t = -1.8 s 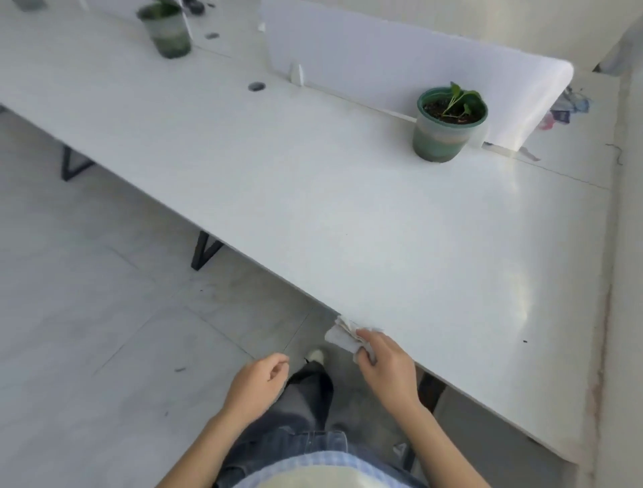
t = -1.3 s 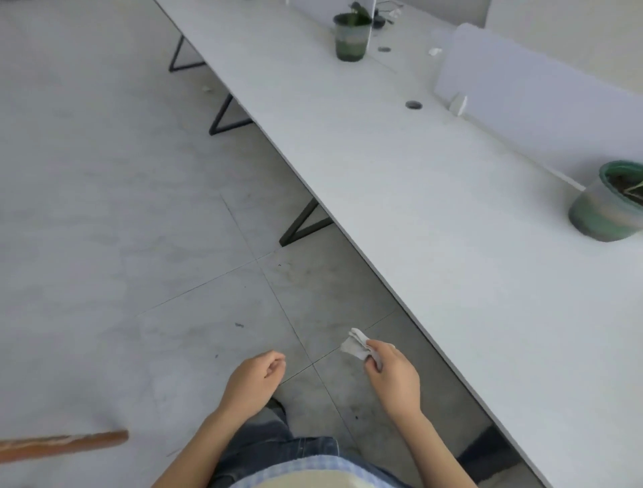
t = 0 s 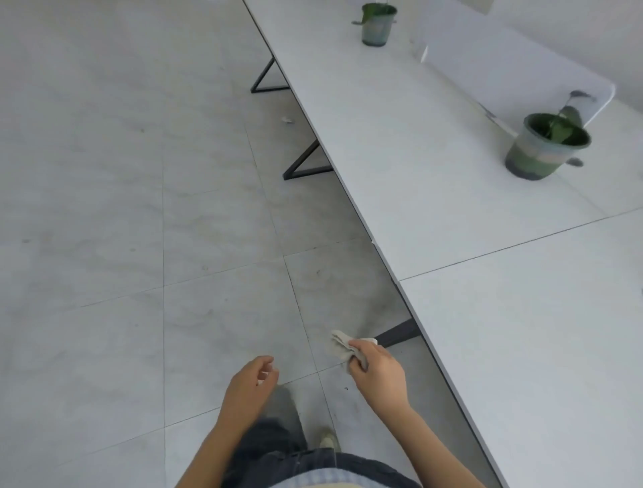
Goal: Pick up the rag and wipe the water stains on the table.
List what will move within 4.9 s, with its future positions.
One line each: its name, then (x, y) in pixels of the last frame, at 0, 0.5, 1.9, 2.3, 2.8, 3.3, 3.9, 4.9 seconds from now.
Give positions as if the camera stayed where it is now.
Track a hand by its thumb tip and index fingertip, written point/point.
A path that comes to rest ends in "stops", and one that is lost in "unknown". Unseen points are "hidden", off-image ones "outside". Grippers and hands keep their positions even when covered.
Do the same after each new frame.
light grey rag: (350, 346) (331, 229) (544, 183) (514, 188) (490, 147) (547, 208) (446, 168) (337, 205)
left hand: (273, 367)/(273, 356) (272, 211)/(275, 211) (418, 149)/(411, 152) (417, 151)/(414, 149) (418, 150)/(417, 144) (417, 152)/(413, 150) (422, 150)/(421, 139) (302, 173)/(309, 172)
right hand: (356, 362)/(349, 348) (332, 244)/(331, 234) (549, 175)/(567, 183) (502, 181)/(522, 184) (475, 143)/(490, 141) (531, 204)/(548, 208) (446, 174)/(449, 171) (334, 211)/(344, 207)

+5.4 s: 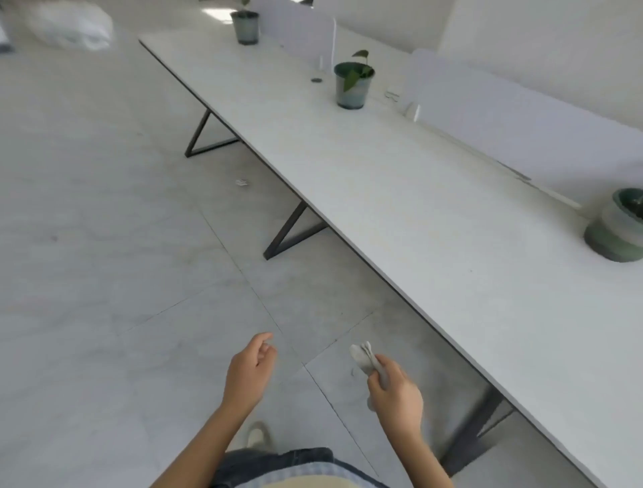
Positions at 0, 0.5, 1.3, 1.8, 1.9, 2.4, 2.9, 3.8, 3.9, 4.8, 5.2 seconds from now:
light grey rag: (368, 363) (248, 286) (244, 157) (255, 122) (261, 121) (345, 101) (345, 115) (353, 122) (375, 127) (280, 114) (253, 125)
left hand: (271, 346)/(274, 334) (168, 299)/(173, 294) (198, 177)/(200, 178) (217, 116)/(222, 118) (226, 112)/(232, 114) (276, 99)/(279, 97) (280, 101)/(278, 105) (280, 101)/(278, 104) (280, 100)/(279, 104) (261, 86)/(265, 84) (215, 119)/(221, 119)
right hand: (377, 373)/(371, 355) (252, 295)/(252, 290) (247, 156)/(247, 158) (254, 122)/(259, 122) (260, 122)/(264, 121) (346, 97)/(352, 102) (335, 114)/(349, 116) (346, 120)/(360, 122) (366, 125)/(381, 127) (283, 116)/(285, 114) (256, 127)/(258, 126)

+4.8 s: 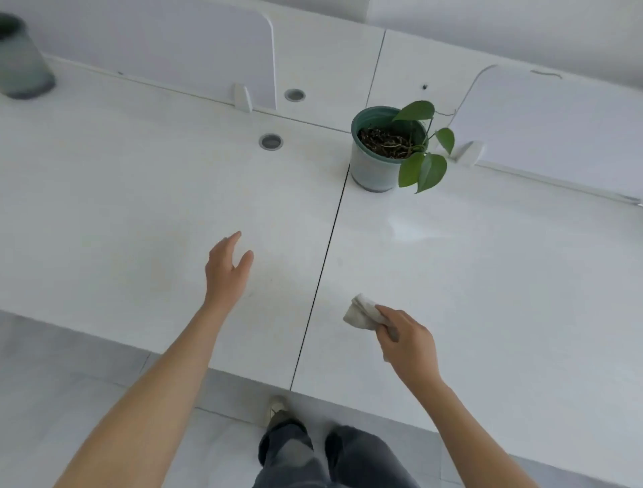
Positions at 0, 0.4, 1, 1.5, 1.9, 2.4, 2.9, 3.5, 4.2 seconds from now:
light grey rag: (365, 314) (367, 400) outside outside outside outside outside outside (64, 101)
left hand: (247, 251)/(238, 232) (261, 438)/(259, 414) outside outside outside outside outside outside outside
right hand: (385, 324)/(371, 308) (389, 410)/(375, 394) outside outside outside outside outside outside (48, 106)/(75, 99)

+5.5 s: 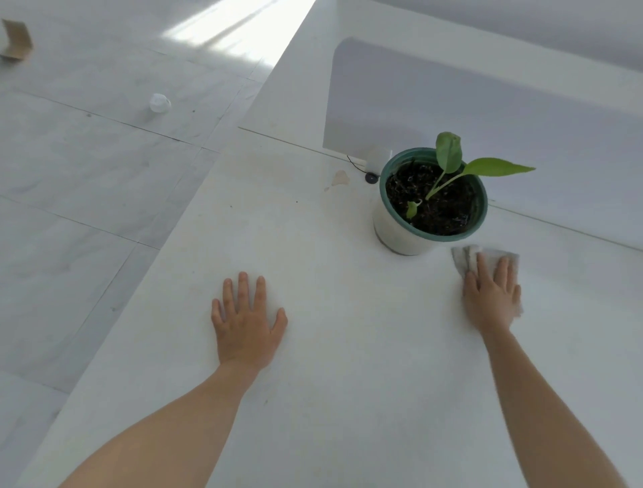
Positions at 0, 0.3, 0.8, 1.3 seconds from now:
light grey rag: (486, 270) (433, 283) (262, 218) (241, 232)
left hand: (279, 311)/(256, 275) (279, 311)/(256, 276) (279, 308)/(257, 281) (278, 314)/(259, 298)
right hand: (472, 272)/(481, 253) (412, 288)/(422, 269) (285, 226)/(271, 210) (237, 251)/(235, 232)

